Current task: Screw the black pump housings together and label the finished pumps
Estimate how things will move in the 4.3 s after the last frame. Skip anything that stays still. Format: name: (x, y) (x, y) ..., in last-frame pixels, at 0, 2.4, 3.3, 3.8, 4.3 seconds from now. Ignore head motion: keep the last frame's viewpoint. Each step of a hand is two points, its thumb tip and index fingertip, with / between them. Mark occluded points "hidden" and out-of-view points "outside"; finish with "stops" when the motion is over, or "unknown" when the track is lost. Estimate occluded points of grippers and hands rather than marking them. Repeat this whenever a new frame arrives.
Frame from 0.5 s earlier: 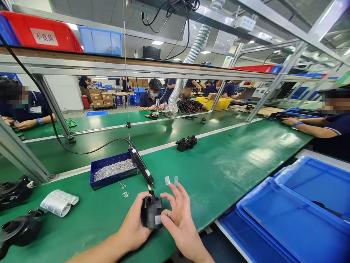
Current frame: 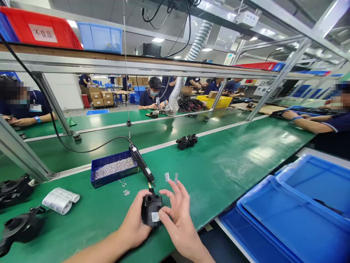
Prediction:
black pump housing: (152, 210) hidden outside stops
black pump housing: (183, 143) (183, 143) (161, 213) (152, 214) (151, 215)
small silver label: (167, 177) hidden (175, 181) (165, 219) (155, 221)
small silver label: (176, 178) hidden (183, 184) (173, 189) (170, 189)
right hand: (164, 206)/(176, 182) (189, 127)/(197, 121) (169, 197)/(178, 179) (172, 211)/(173, 190) (160, 212)/(170, 190)

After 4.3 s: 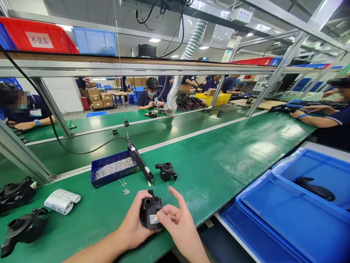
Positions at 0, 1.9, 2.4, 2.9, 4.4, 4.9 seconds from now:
black pump housing: (151, 213) outside hidden hidden hidden hidden
black pump housing: (166, 172) (166, 172) (166, 172) (171, 198) (151, 213) (151, 214)
small silver label: (154, 218) outside hidden hidden hidden hidden
small silver label: (168, 186) hidden (193, 158) hidden (152, 221) (151, 220)

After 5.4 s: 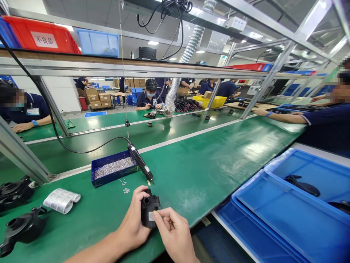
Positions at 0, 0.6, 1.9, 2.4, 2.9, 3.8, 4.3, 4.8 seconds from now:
black pump housing: (25, 227) (25, 227) (25, 227) (22, 233) (93, 227) (134, 209) stops

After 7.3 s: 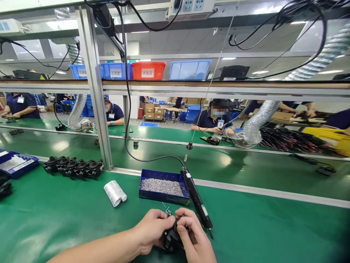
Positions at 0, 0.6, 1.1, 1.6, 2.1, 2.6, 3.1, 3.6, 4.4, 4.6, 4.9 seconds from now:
black pump housing: (172, 236) (174, 234) (167, 209) (170, 209) (167, 205) (167, 209) (164, 215) (170, 223) (165, 223) stops
black electric screwdriver: (196, 197) (196, 197) (196, 197) (196, 197) (196, 197) (196, 197) (196, 199) (220, 180) (184, 199) (188, 203) (184, 202)
left hand: (180, 215)/(170, 221) (185, 223)/(174, 224) (170, 201)/(167, 198) (172, 204)/(168, 198) (169, 202)/(165, 195) (173, 204)/(168, 199) (173, 203)/(165, 208) (180, 214)/(169, 215) (177, 207)/(167, 212) stops
right hand: (179, 224)/(177, 228) (185, 214)/(180, 223) (184, 213)/(180, 224) (184, 214)/(180, 223) (184, 220)/(175, 215) (180, 219)/(181, 224) (190, 180)/(192, 184) (236, 158)/(210, 152) (200, 188)/(175, 179) (173, 196)/(173, 190) (167, 193)/(172, 188)

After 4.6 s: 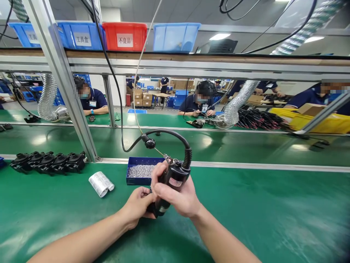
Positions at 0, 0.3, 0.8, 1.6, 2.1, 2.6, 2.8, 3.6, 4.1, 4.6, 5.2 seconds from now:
black pump housing: (151, 207) (153, 206) (153, 209) (163, 215) (161, 216) (162, 219) (162, 218) (168, 231) stops
black electric screwdriver: (171, 187) (168, 186) (168, 186) (175, 172) (167, 173) (167, 173) (167, 175) (188, 177) (177, 167) stops
left hand: (162, 191)/(155, 195) (162, 190)/(155, 195) (162, 195)/(155, 199) (170, 205)/(160, 207) (169, 205)/(160, 207) (171, 207)/(161, 209) (171, 207)/(161, 209) (161, 200)/(159, 213) (147, 200)/(149, 206) (152, 226)/(149, 227) (159, 237)/(152, 235)
right hand: (154, 184)/(156, 177) (150, 181)/(155, 175) (153, 172)/(160, 170) (162, 162)/(167, 158) (150, 167)/(156, 163) (152, 166)/(157, 161) (149, 169)/(156, 166) (174, 165)/(179, 162) (171, 192)/(165, 192) (164, 201)/(163, 203) (163, 198)/(163, 202)

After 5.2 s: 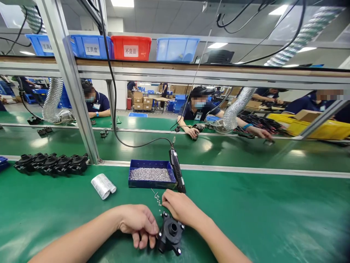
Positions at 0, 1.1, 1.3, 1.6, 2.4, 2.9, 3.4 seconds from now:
black pump housing: (171, 234) (166, 216) (158, 210) (157, 190) (161, 187) (153, 183) (161, 214)
left hand: (162, 238)/(155, 238) (170, 204)/(163, 209) (173, 206)/(163, 207) (155, 185)/(156, 188) (151, 184)/(159, 186) (154, 187)/(148, 173) (168, 208)/(160, 203)
right hand: (165, 202)/(165, 205) (173, 195)/(168, 198) (171, 197)/(164, 201) (177, 198)/(171, 205) (177, 188)/(170, 194) (165, 193)/(163, 202) (172, 162)/(177, 158)

